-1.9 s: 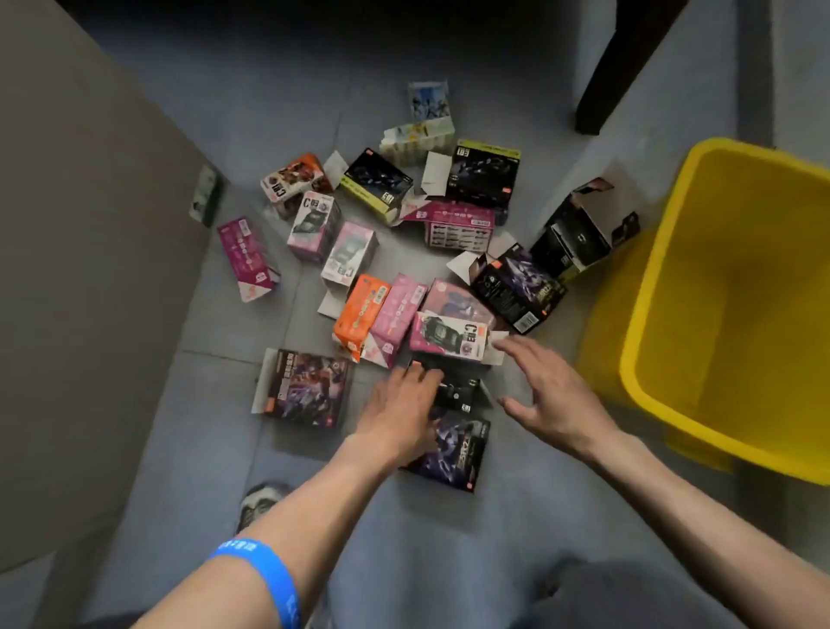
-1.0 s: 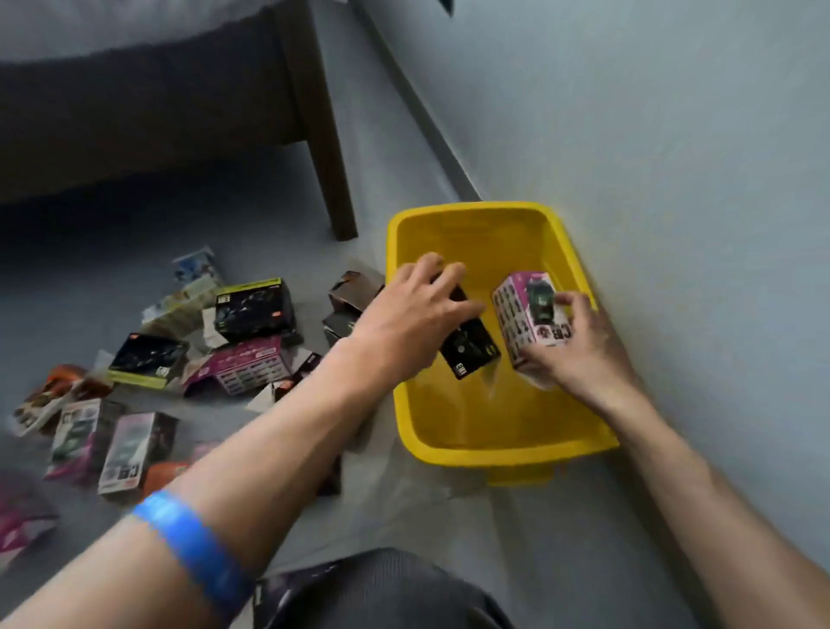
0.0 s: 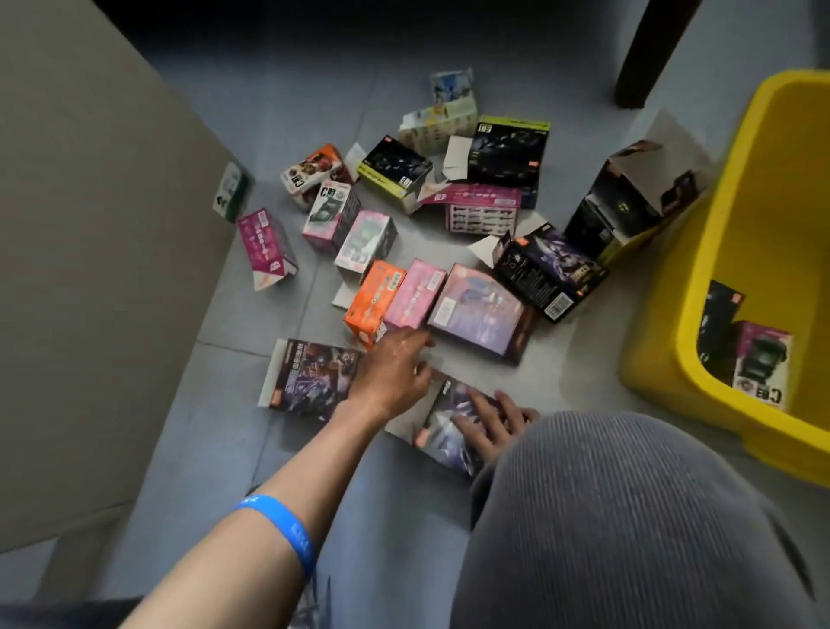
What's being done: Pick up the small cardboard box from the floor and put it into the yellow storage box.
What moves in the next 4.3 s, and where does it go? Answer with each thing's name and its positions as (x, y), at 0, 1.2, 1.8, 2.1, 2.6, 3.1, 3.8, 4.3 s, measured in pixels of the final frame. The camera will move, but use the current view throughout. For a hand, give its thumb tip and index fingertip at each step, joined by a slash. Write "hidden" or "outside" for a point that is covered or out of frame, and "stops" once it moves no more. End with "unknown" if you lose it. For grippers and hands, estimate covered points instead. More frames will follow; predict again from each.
purple illustrated toy box: (481, 313) outside (755, 240) (755, 240) (755, 240) (755, 240) hidden hidden
dark Ultraman box: (456, 425) outside (828, 276) stops
dark Ultraman box: (549, 271) (549, 271) (549, 271) (555, 268) (538, 287) (743, 168) (749, 222) (752, 246)
pink toy car box: (414, 297) (414, 297) (414, 297) (405, 291) (428, 306) (533, 203) outside (791, 376)
left hand: (427, 362)/(434, 339) outside (505, 276)/(501, 250) (413, 328)/(389, 283) (423, 332)/(412, 289) (532, 223)/(504, 183) outside (789, 325)/(811, 310)
right hand: (462, 466)/(458, 398) outside (559, 270)/(557, 240) (530, 314)/(560, 270) (513, 317)/(562, 272) outside/(765, 192) outside (787, 404)/(788, 330)

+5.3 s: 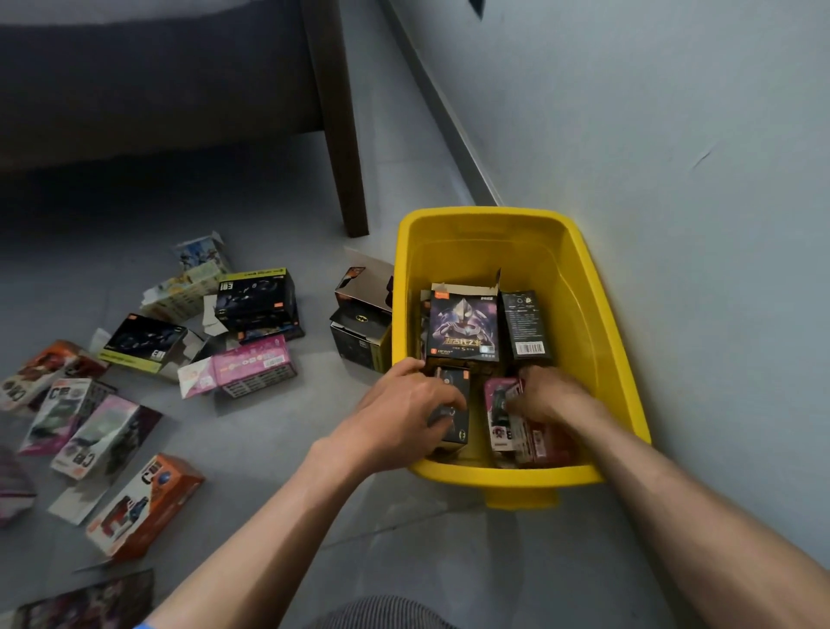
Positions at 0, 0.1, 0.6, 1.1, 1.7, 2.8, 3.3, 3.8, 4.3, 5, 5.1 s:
pink toy car box: (542, 434) (520, 428) (463, 421) (463, 421) (463, 421) hidden hidden hidden hidden hidden hidden
orange toy car box: (144, 506) (144, 506) (144, 506) (182, 466) (148, 420) hidden hidden (484, 404) (494, 404) stops
pink toy car box: (250, 367) (250, 367) (250, 367) (224, 375) (200, 391) (507, 364) (514, 402) (533, 443) (539, 407) stops
black and yellow Batman box: (361, 337) (361, 337) (361, 337) (361, 337) (361, 337) (361, 337) (361, 337) (361, 337) (361, 337) (334, 337) (336, 347)
left hand: (455, 410)/(472, 401) (452, 406)/(470, 400) (245, 433)/(244, 404) (186, 472)/(165, 455) (150, 409)/(121, 380) (527, 383)/(503, 335) (513, 369)/(490, 330) (509, 447)/(491, 437) (173, 459)/(181, 439) (241, 327)/(240, 303) (266, 327)/(256, 283)
right hand: (511, 403)/(521, 393) (502, 406)/(510, 395) (367, 360)/(390, 369) (252, 399)/(226, 349) (184, 419)/(207, 331) (500, 396)/(537, 292) (506, 384)/(525, 317) (498, 387)/(521, 381) (239, 433)/(241, 416) (343, 362)/(330, 306) (350, 361)/(334, 309)

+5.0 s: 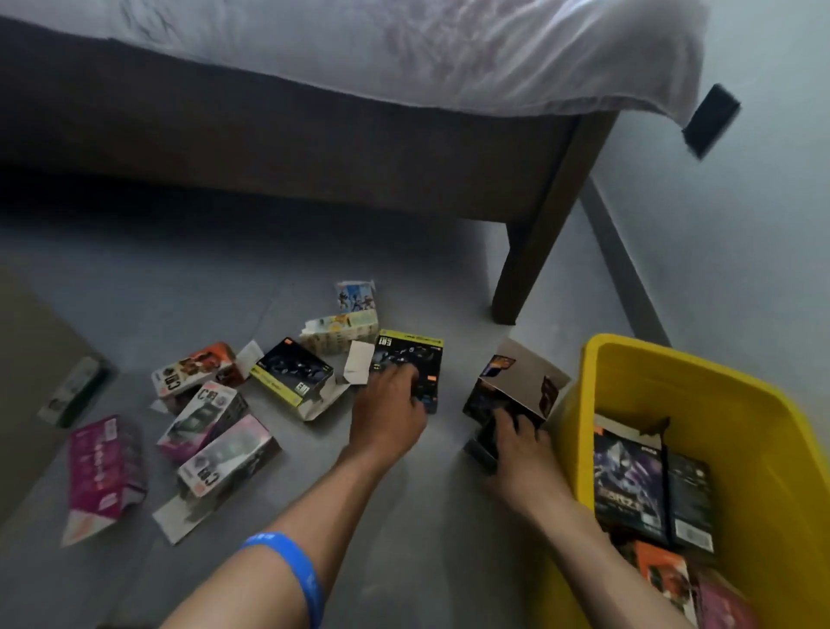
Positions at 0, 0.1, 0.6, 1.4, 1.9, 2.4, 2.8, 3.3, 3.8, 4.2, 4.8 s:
black and yellow Batman box: (406, 361) (405, 369) (402, 396) (768, 498) (653, 618) (658, 603) (662, 592) stops
black and yellow Batman box: (490, 438) (490, 450) (483, 452) outside outside outside outside outside stops
dark Ultraman box with large flap: (516, 388) (516, 388) (516, 388) (516, 388) (516, 388) (516, 388) (516, 388) (516, 395) (459, 399) (713, 381) (670, 394)
dark robot toy box: outside outside outside outside outside outside outside (360, 627) outside (483, 462) (566, 372)
left hand: (411, 399)/(412, 372) (427, 405)/(429, 355) (415, 421)/(405, 348) outside/(786, 424) (734, 623)/(660, 517) (610, 537)/(598, 499) outside outside/(334, 535) outside/(393, 587) (449, 463)/(439, 455) (529, 375)/(524, 374)
right hand: (501, 474)/(499, 405) (508, 475)/(502, 409) (492, 461)/(496, 406) outside (795, 579)/(753, 546) (661, 488)/(634, 462) (392, 614)/(373, 580) (510, 441)/(515, 390) (529, 424)/(510, 408) (782, 423)/(760, 416) (733, 407)/(715, 408)

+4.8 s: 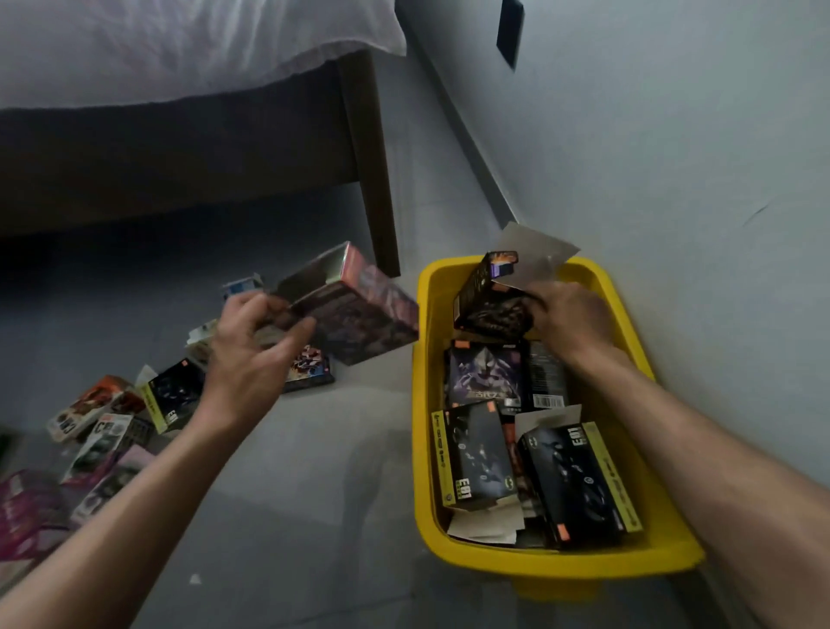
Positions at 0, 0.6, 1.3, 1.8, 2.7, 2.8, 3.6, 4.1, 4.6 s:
dark Ultraman box with large flap: (499, 297) (564, 252) (490, 376) (500, 424) (532, 343) (591, 328) (509, 290) (477, 286) (474, 309)
dark robot toy box: (353, 307) (507, 360) hidden hidden hidden hidden (538, 376) (522, 363) (423, 374)
left hand: (309, 320)/(303, 320) (465, 348)/(487, 311) (465, 348)/(451, 324) (464, 363)/(470, 348) (459, 304)/(477, 313) (503, 296)/(522, 304) (530, 359)/(522, 332) (482, 347)/(480, 337) (437, 368)/(426, 301)
right hand: (532, 294)/(525, 298) (609, 268)/(594, 263) (502, 327)/(516, 275) (511, 379)/(517, 327) (586, 360)/(612, 315) (601, 320)/(643, 293) (502, 313)/(484, 253) (465, 306)/(462, 254) (484, 329)/(482, 292)

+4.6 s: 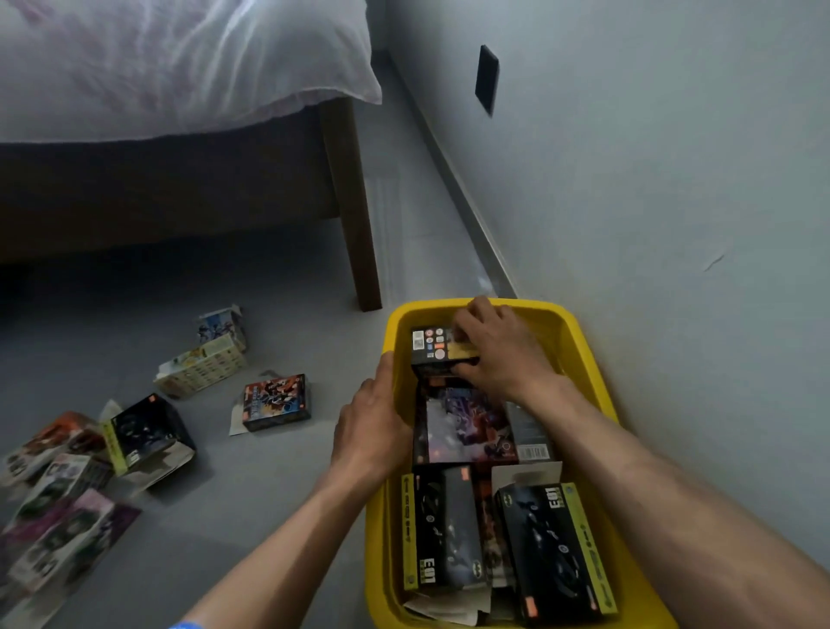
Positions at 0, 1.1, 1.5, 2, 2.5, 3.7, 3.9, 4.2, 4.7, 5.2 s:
dark Ultraman box with large flap: (445, 350) (398, 343) stops
small colorful blue toy box: (275, 401) (275, 401) (275, 401) (275, 401) (261, 402) (230, 388) (385, 322) (516, 362) (486, 424) (446, 379)
pink and white car box with long flap: (71, 541) (71, 541) (71, 541) (71, 541) (71, 541) (183, 479) (242, 358) (363, 321) (409, 400) (379, 393)
yellow plastic storage box: (512, 473) (475, 498) (446, 490) (442, 469) (471, 454) stops
left hand: (406, 410)/(397, 341) (406, 439)/(402, 401) (328, 460)/(326, 388) (327, 437)/(318, 373) (184, 473)/(186, 461) (203, 433)/(186, 424) (243, 325)/(230, 318) (344, 296)/(334, 287) (409, 402)/(399, 365) (385, 404)/(395, 370)
right hand: (456, 368)/(454, 332) (541, 402)/(557, 362) (458, 382)/(473, 358) (390, 345)/(407, 369) (218, 438)/(226, 405) (187, 412)/(243, 378) (361, 362)/(405, 347) (482, 391)/(530, 387) (459, 472)/(504, 411) (415, 396)/(431, 404)

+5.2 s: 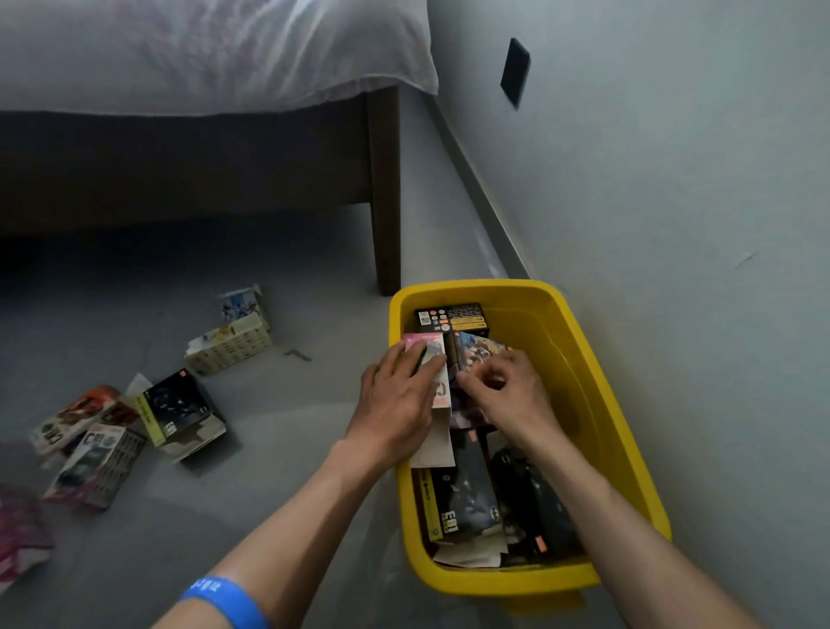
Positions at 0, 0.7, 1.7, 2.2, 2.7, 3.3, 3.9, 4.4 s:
small colorful blue toy box: (477, 361) (462, 348) (465, 384) (345, 395) stops
pink and white car box with long flap: (427, 370) (422, 370) (279, 389) stops
pink and white toy car box: (95, 466) (95, 466) (95, 466) (95, 466) (93, 457) (43, 376) (270, 300) (403, 307)
small black and yellow Batman box: (174, 407) (174, 407) (174, 407) (174, 407) (151, 407) (89, 401) (386, 382) (385, 392)
yellow plastic storage box: (519, 437) (519, 437) (500, 439) (390, 442) stops
left hand: (432, 380)/(438, 349) (426, 385)/(406, 345) (363, 364)/(385, 387) (173, 423)/(190, 436) (102, 481)/(84, 460) (68, 376)/(50, 365) (271, 312)/(251, 286) (389, 325)/(400, 296)
right hand: (459, 373)/(473, 381) (450, 376)/(474, 340) (472, 340)/(489, 344) (143, 427)/(167, 423) (155, 426)/(187, 374) (130, 370)/(151, 361) (423, 403)/(435, 389) (437, 321)/(445, 306)

